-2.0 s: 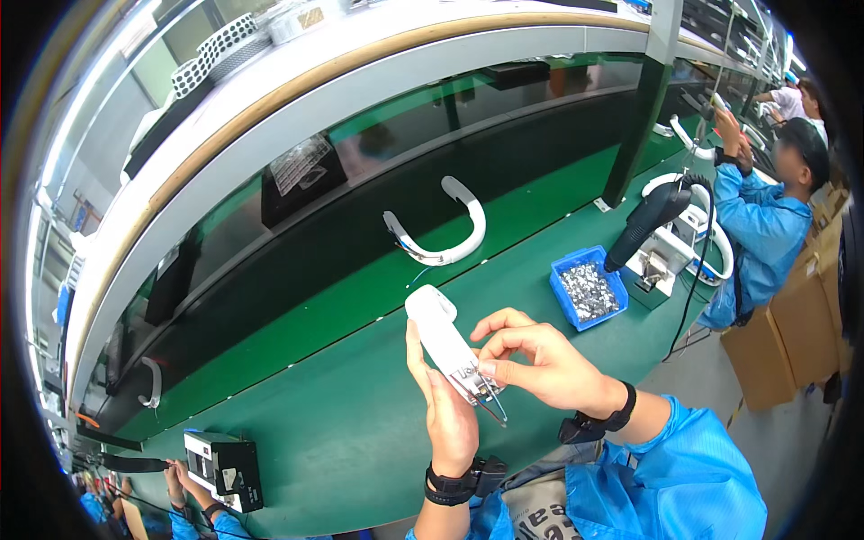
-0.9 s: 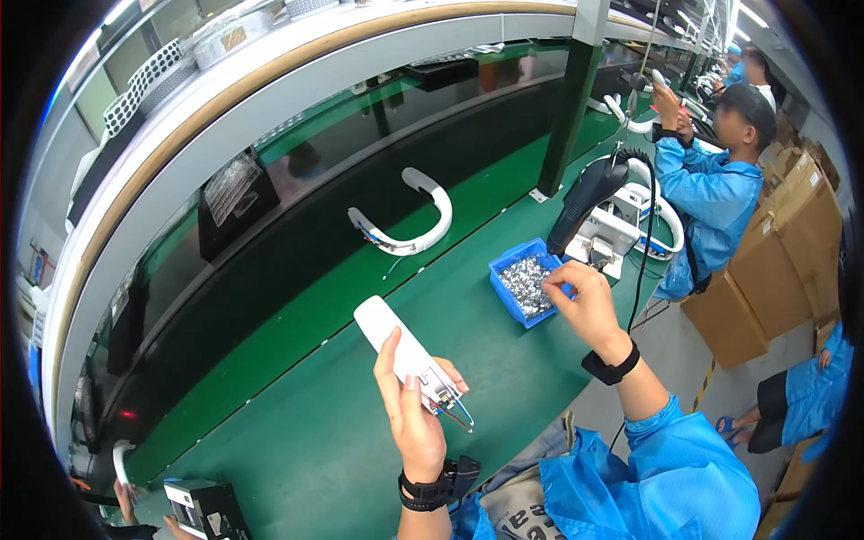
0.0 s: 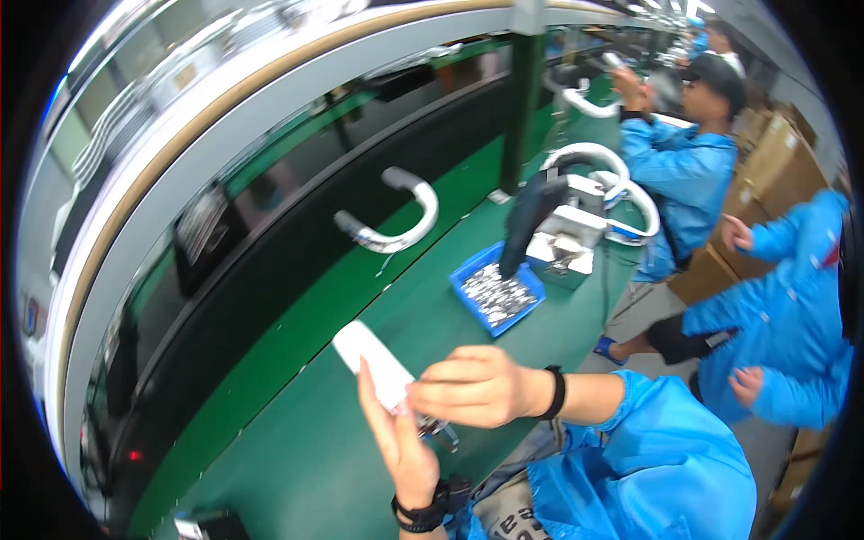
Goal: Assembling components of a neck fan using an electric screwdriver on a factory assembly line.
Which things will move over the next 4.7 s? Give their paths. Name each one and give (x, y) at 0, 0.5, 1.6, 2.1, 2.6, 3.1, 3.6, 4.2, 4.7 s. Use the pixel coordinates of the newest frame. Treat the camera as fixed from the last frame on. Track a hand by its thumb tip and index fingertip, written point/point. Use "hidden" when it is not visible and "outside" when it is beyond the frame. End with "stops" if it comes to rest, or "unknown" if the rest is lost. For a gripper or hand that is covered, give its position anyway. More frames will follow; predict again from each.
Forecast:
white U-shaped neck fan housing: (378, 367) (376, 371) (393, 352) (407, 351) (416, 345) stops
dark electric screwdriver: (531, 216) (531, 216) (605, 196) (606, 203) (604, 221) (582, 232) (553, 238) (553, 245) (554, 251)
left hand: (401, 403)/(362, 361) (384, 400)/(353, 362) (406, 391)/(394, 356) (418, 385)/(408, 349) (430, 379)/(431, 346) (442, 375)/(464, 362) stops
right hand: (431, 406)/(426, 397) (488, 323)/(486, 286) (650, 184)/(580, 187) (660, 185)/(586, 193) (682, 174)/(576, 194) (657, 170)/(589, 175) (639, 181)/(556, 189) unknown

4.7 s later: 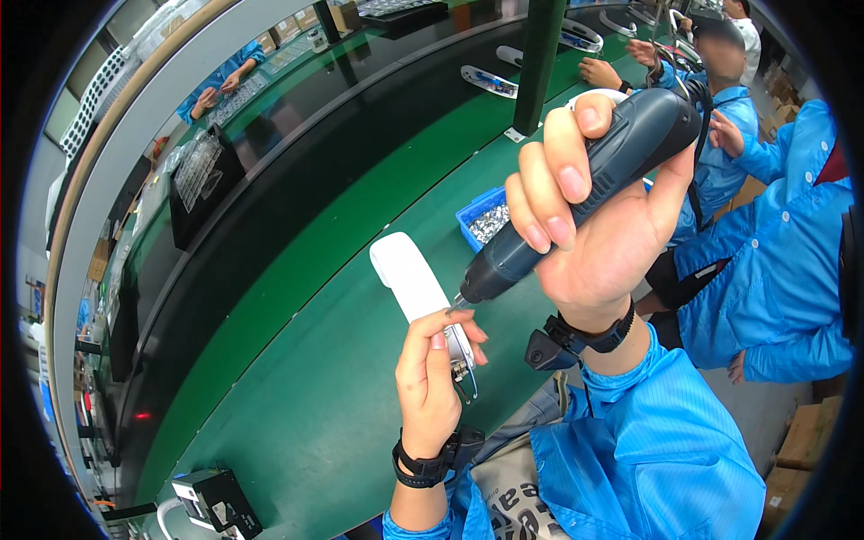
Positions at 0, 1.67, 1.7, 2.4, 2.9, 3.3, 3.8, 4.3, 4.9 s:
dark electric screwdriver: (590, 182) (593, 224) (594, 224) (597, 217) (593, 211) (592, 207) (631, 191) (621, 182) (605, 202)
left hand: (437, 332)/(463, 317) (443, 327)/(457, 311) (443, 328)/(457, 313) (443, 331)/(465, 312) (443, 332)/(465, 310) (439, 326)/(455, 303) (436, 324)/(458, 295) (443, 322)/(457, 304) (440, 324)/(464, 312)
right hand: (700, 134)/(600, 121) (717, 208)/(586, 200) (719, 213)/(589, 207) (717, 192)/(590, 198) (709, 179)/(580, 188) (708, 171)/(587, 179) (756, 170)/(594, 165) (757, 213)/(522, 203) (703, 149)/(483, 192)

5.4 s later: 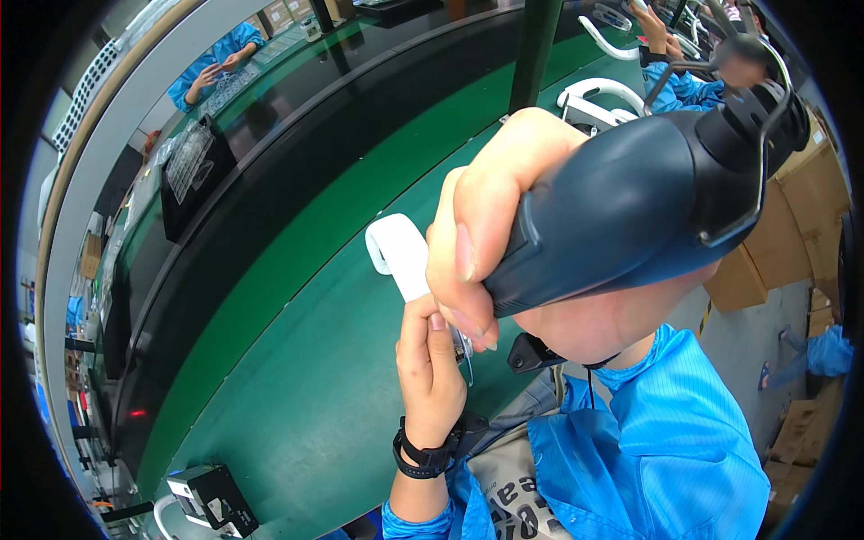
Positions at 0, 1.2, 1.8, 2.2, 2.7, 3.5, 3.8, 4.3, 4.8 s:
white U-shaped neck fan housing: (405, 262) (344, 261) (579, 239) (585, 167) (464, 233) (372, 256) (369, 266) (368, 249) (456, 267)
dark electric screwdriver: (621, 209) (535, 237) (774, 184) (641, 133) (672, 163) (593, 228) (581, 258) (522, 251) (654, 295)
left hand: (440, 316)/(454, 301) (436, 318)/(457, 317) (434, 316)/(452, 302) (428, 321)/(437, 293) (458, 312)/(431, 266) (471, 306)/(449, 264) (473, 311)/(451, 267) (476, 305)/(451, 259) (465, 306)/(422, 260)
right hand: (705, 150)/(496, 169) (675, 193)/(402, 311) (756, 206)/(528, 215) (687, 140)/(610, 127) (746, 160)/(670, 135) (739, 190)/(617, 217) (752, 204)/(597, 248) (729, 224)/(492, 271) (693, 249)/(426, 281)

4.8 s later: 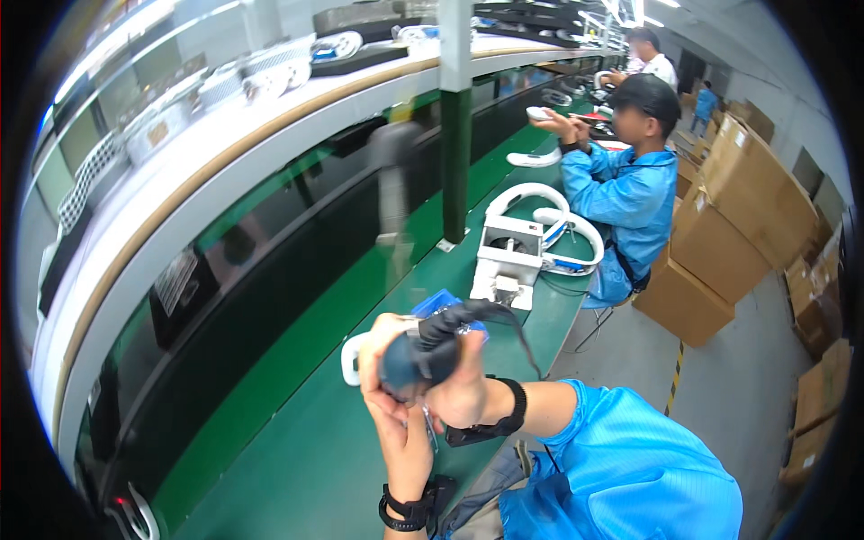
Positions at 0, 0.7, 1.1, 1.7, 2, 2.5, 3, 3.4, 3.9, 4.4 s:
white U-shaped neck fan housing: (354, 358) (287, 346) (403, 225) stops
dark electric screwdriver: (419, 358) (522, 293) (492, 272) (464, 257) stops
blue bin of small metal parts: (443, 308) (443, 308) (443, 308) (443, 308) (443, 308) (443, 308) (440, 326) (441, 325) (445, 332) (445, 332)
left hand: (412, 398)/(377, 368) (280, 359)/(268, 332) (322, 413)/(330, 401) (321, 428)/(330, 419) (323, 428)/(333, 421) (324, 433)/(333, 424) stops
right hand: (500, 329)/(368, 376) (561, 277)/(507, 276) (481, 317)/(479, 290) (450, 348)/(451, 341) (449, 342)/(450, 336) (455, 351)/(458, 343) (455, 368)/(456, 351) (461, 363)/(459, 354) (503, 330)/(507, 315) (515, 294)/(553, 255)

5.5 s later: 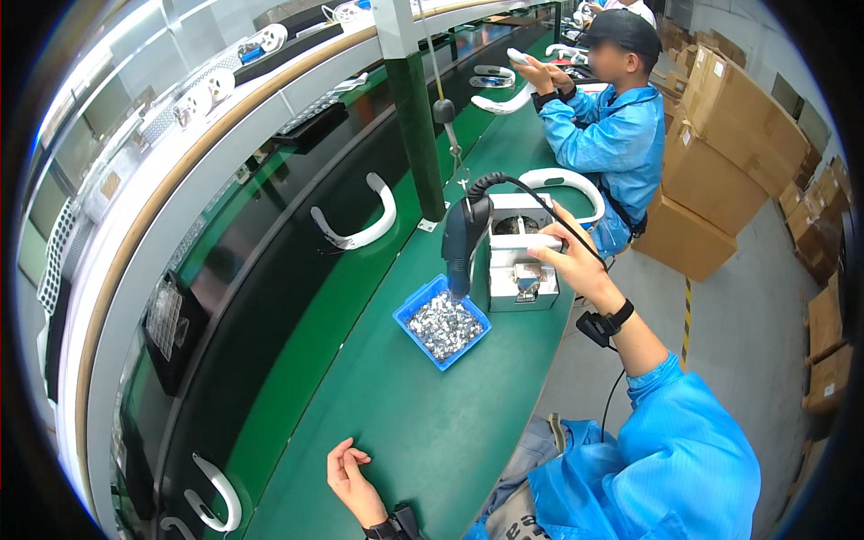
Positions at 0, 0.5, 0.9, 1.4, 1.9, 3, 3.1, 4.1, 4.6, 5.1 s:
left hand: (346, 453)/(353, 443) (345, 455)/(352, 446) (348, 451)/(354, 441) (362, 441)/(364, 428) (366, 436)/(367, 423) (362, 439)/(369, 438) (362, 439)/(369, 438) (346, 452)/(357, 458) stops
right hand: (534, 253)/(538, 241) (479, 349)/(478, 338) (482, 322)/(485, 316) (461, 303)/(460, 301) (459, 290)/(451, 282) (365, 432)/(364, 430) (365, 433)/(364, 431) (351, 446)/(357, 445) stops

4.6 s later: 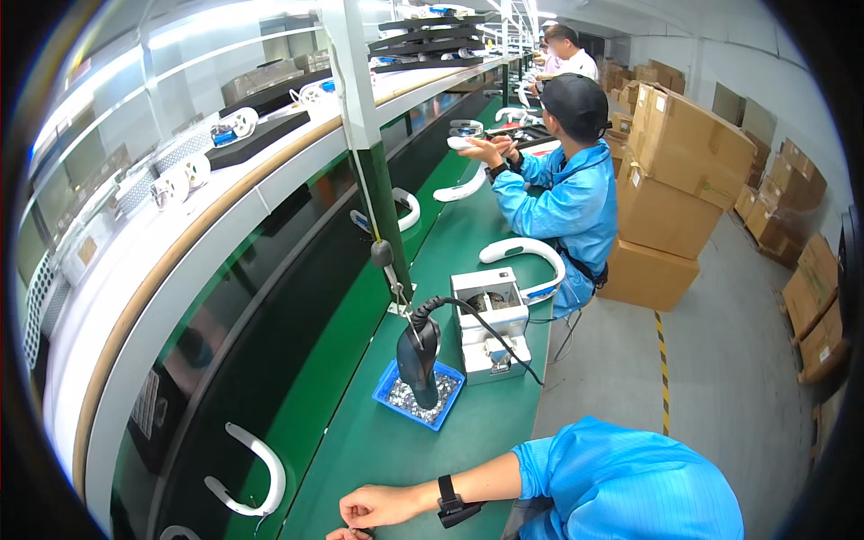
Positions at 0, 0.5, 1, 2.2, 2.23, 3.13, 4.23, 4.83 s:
white U-shaped neck fan housing: (181, 532) (181, 532) (181, 532) (201, 526) (204, 520) outside outside (349, 537)
dark electric screwdriver: (419, 358) (419, 358) (419, 358) (419, 358) (419, 358) (419, 358) (419, 358) (473, 324)
small metal clip: hidden hidden hidden (360, 511) (360, 509) (367, 533) hidden hidden
left hand: (348, 530)/(358, 533) (350, 528)/(359, 531) (349, 526)/(357, 528) (241, 514)/(227, 514) (244, 515)/(227, 516) outside/(329, 526) outside outside
right hand: (351, 522)/(358, 521) (350, 522)/(360, 521) (351, 520)/(359, 519) (361, 503)/(366, 503) (362, 505)/(366, 505) (377, 528)/(374, 527) (451, 395)/(449, 371) (456, 329)/(445, 321)

